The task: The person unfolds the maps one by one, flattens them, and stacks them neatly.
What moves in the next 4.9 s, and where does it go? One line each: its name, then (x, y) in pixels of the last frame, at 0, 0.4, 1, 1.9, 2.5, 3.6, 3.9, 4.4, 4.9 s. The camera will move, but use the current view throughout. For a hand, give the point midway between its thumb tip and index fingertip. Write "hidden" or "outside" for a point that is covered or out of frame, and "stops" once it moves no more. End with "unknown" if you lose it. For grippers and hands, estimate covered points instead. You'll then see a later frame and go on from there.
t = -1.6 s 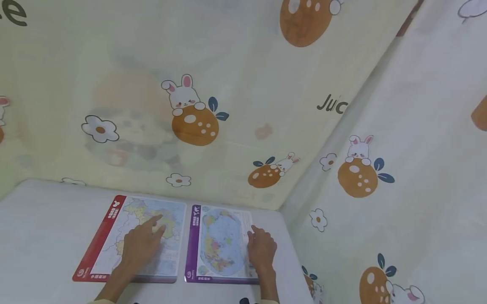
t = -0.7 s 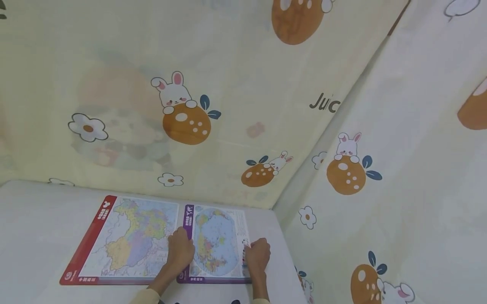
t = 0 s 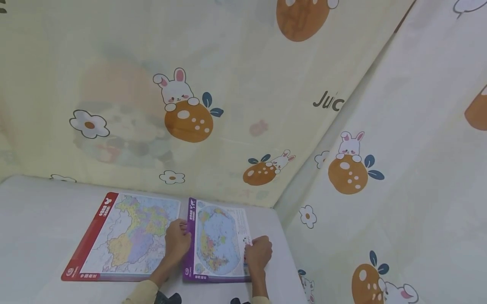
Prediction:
purple-edged folding world map: (218, 240) (218, 240) (220, 237) (221, 231) (221, 229) (209, 230) (205, 229) (202, 230) (200, 230)
left hand: (197, 224) (197, 225) (195, 224) (184, 218) (170, 215) (140, 215) (133, 214) (127, 215) (122, 215)
right hand: (261, 239) (262, 240) (265, 238) (278, 235) (285, 235) (288, 237) stops

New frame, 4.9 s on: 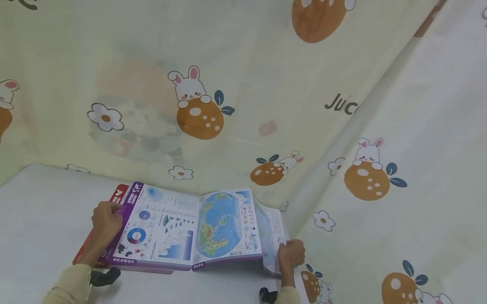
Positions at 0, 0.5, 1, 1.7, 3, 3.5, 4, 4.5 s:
left hand: (131, 208) (127, 208) (126, 209) (123, 208) (119, 201) (128, 190) stops
right hand: (295, 242) (297, 242) (299, 244) (301, 243) (302, 241) (252, 219) (210, 240) (209, 242)

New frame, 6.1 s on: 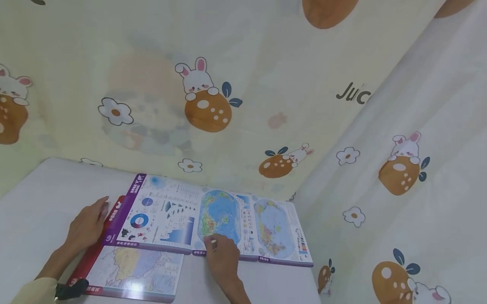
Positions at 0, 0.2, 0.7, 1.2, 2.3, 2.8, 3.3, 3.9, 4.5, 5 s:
red-edged folding China map: (134, 258) (134, 258) (131, 255) (128, 261) (134, 294) (149, 276) (168, 249) (188, 223) (195, 210) (197, 209)
left hand: (120, 204) (111, 219) (110, 237) (102, 249) unknown
right hand: (214, 236) (204, 251) (192, 262) (189, 266) (208, 279) (221, 280) (229, 259) (234, 236) (237, 220) (236, 217)

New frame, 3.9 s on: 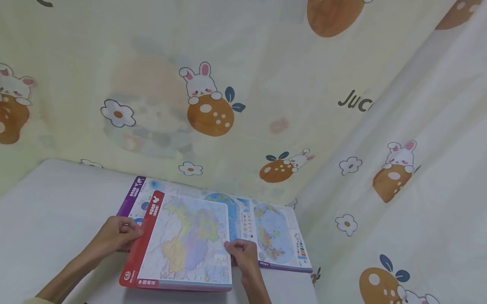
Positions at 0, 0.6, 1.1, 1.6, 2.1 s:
red-edged folding China map: (183, 240) (193, 222) (194, 220) (194, 221) hidden
left hand: (154, 230) (165, 216) stops
right hand: (233, 242) (236, 224) stops

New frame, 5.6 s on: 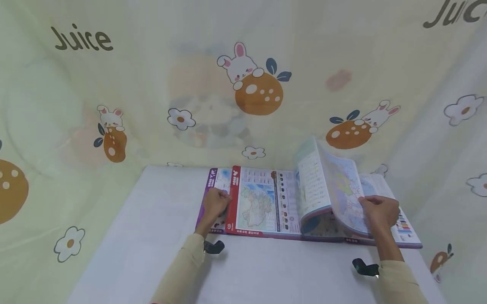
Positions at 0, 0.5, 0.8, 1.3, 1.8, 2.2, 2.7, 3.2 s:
left hand: (238, 195) (234, 195) (231, 195) (227, 196) (222, 197) (217, 197) (214, 196) unknown
right hand: (369, 196) (385, 198) (391, 199) (395, 202) (403, 203) (408, 206) (410, 208) unknown

